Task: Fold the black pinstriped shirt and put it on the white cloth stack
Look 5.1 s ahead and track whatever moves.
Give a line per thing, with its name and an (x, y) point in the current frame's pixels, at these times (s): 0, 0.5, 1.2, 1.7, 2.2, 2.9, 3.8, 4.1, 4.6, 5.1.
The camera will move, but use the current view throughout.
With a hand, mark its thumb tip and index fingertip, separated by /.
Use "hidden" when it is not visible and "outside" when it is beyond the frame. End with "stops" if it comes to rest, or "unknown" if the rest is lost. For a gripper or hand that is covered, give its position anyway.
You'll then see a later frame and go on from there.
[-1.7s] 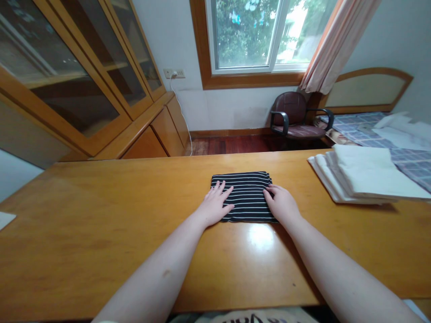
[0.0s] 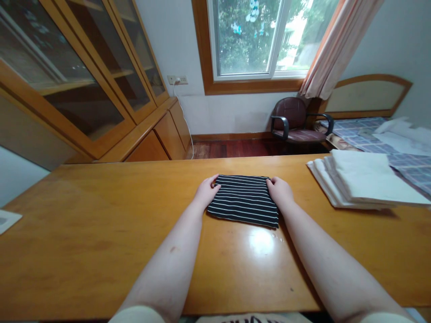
black pinstriped shirt: (243, 199) (244, 200) (245, 200) (242, 204) (241, 216) stops
left hand: (219, 186)/(218, 175) (218, 187)/(220, 176) (227, 187)/(233, 181) (237, 198)/(233, 183) (227, 186)/(229, 182) (214, 188)/(215, 193) (217, 187)/(222, 184) (220, 189)/(220, 185) (219, 187)/(219, 184) (230, 192)/(232, 187)
right hand: (267, 180)/(268, 187) (271, 180)/(272, 180) (250, 193)/(247, 181) (245, 198)/(246, 187) (238, 206)/(238, 188) (255, 184)/(255, 187) (254, 181)/(256, 184) (255, 181)/(257, 181) (246, 192)/(243, 181) (243, 198)/(239, 183)

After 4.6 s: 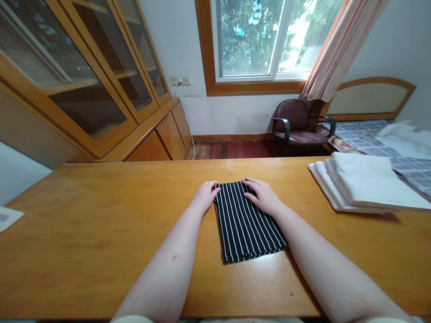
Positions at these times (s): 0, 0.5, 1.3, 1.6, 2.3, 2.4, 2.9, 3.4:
black pinstriped shirt: (245, 218) (244, 217) (243, 214) (236, 204) (239, 201) (239, 198) (239, 201) (239, 211)
left hand: (219, 188)/(220, 185) (231, 193)/(233, 188) (235, 201)/(226, 183) (217, 187)/(207, 189) (218, 193)/(214, 173) (218, 191)/(213, 169) (214, 192)/(220, 174) (215, 195)/(218, 180)
right hand: (246, 193)/(243, 183) (243, 200)/(240, 184) (250, 189)/(252, 182) (251, 195)/(263, 196) (259, 187)/(259, 182) (258, 186)/(259, 181) (258, 190)/(260, 183) (272, 201)/(259, 188)

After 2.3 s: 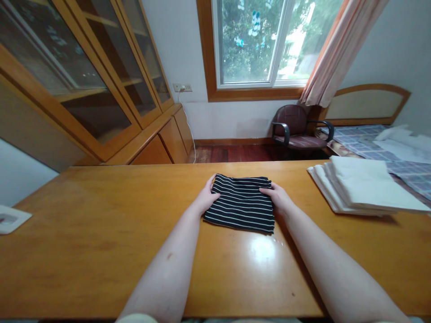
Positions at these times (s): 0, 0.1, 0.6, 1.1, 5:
black pinstriped shirt: (241, 203) (241, 200) (240, 204) (241, 213) (366, 176)
left hand: (221, 196)/(216, 176) (220, 193)/(215, 172) (216, 194)/(222, 177) (218, 197)/(220, 183) (221, 190)/(223, 186)
right hand: (260, 190)/(260, 185) (259, 188)/(260, 183) (259, 193)/(261, 186) (273, 203)/(260, 190) (344, 160)/(363, 150)

